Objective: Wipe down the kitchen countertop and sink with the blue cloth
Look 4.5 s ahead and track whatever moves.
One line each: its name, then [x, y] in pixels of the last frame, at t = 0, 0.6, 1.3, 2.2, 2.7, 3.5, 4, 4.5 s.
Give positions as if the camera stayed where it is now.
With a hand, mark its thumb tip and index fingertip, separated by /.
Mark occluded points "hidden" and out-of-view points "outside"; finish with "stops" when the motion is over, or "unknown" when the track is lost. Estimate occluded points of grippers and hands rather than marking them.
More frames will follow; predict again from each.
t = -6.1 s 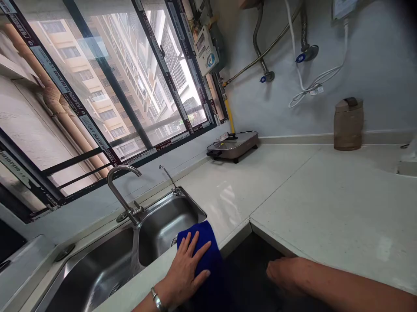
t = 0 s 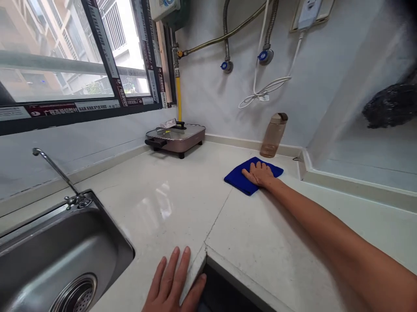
blue cloth: [252, 175] [179, 194] [197, 254] [255, 192] [205, 174] [154, 236] [254, 274] outside
left hand: [193, 301]/[205, 274] outside/[203, 286] outside outside/[208, 283] [203, 295]/[201, 296] outside outside/[183, 256] [183, 307]/[171, 244]
right hand: [242, 170]/[252, 167] [169, 190]/[179, 177] [180, 254]/[186, 217] [246, 187]/[251, 178] [195, 171]/[208, 165] [133, 242]/[152, 207] [239, 304]/[229, 241] outside

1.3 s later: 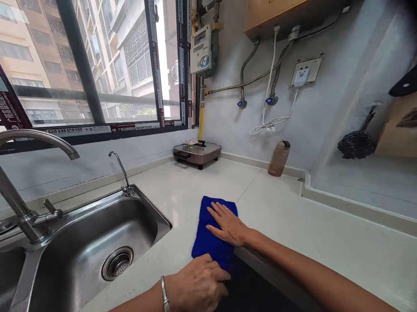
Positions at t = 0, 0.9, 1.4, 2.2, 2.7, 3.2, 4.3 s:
blue cloth: [215, 232] [263, 201] [221, 183] [185, 217] [256, 246] outside [262, 249]
left hand: [223, 299]/[222, 303] [217, 269]/[223, 248] [219, 257]/[217, 259] [225, 278]/[227, 271] [208, 259]/[210, 223] [207, 257]/[198, 222] [205, 251]/[197, 222]
right hand: [205, 227]/[207, 209] [255, 196]/[260, 190] [213, 179]/[224, 176] [174, 216]/[182, 199] [244, 262]/[239, 226] outside [257, 272]/[250, 233]

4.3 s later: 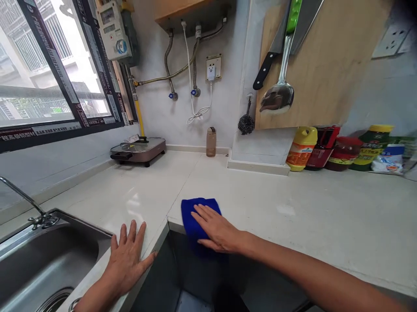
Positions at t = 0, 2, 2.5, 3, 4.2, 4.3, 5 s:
blue cloth: [201, 224] [204, 186] [211, 168] [171, 175] [226, 226] [253, 234] [288, 244]
right hand: [200, 244]/[191, 215] [197, 181]/[199, 173] [206, 165]/[212, 161] [166, 171]/[174, 167] [214, 218]/[211, 200] [243, 229]/[235, 208] [274, 236]/[258, 213]

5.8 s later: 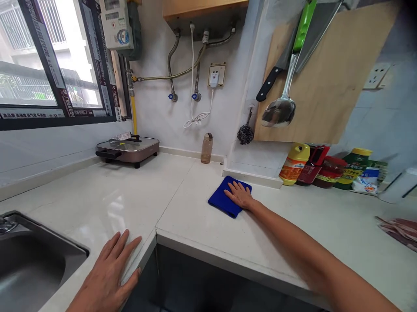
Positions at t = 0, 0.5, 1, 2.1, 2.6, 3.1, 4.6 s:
blue cloth: [229, 196] [302, 226] hidden [167, 192] [114, 250] [107, 278] hidden
left hand: [135, 265]/[140, 239] [135, 264]/[139, 238] [137, 262]/[140, 237] [135, 274]/[147, 240] [117, 250]/[120, 226] [136, 253]/[130, 235] unknown
right hand: [225, 191]/[229, 184] [296, 223]/[292, 213] unknown

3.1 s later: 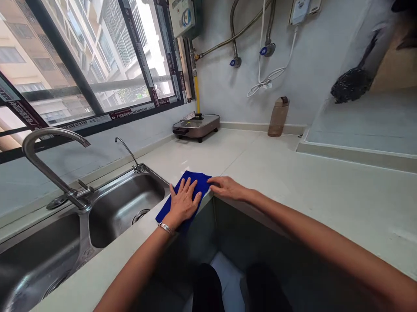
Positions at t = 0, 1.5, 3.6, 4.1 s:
blue cloth: [184, 199] [121, 279] [184, 239] [200, 228]
left hand: [199, 192]/[195, 182] [136, 294]/[144, 263] [172, 272]/[188, 254] [162, 248]/[181, 232]
right hand: [210, 189]/[203, 185] [177, 282]/[161, 259] [186, 234]/[189, 228] [200, 227]/[204, 224]

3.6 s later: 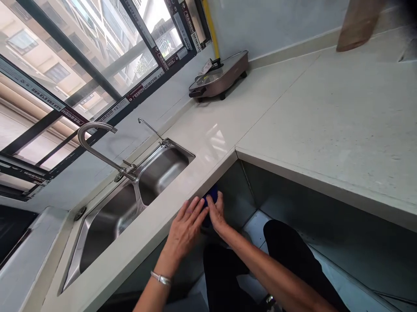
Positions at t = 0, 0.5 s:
blue cloth: [210, 199] [227, 190]
left hand: [197, 224]/[210, 211] [186, 206]/[200, 194]
right hand: [211, 196]/[215, 190] [227, 189]/[232, 186]

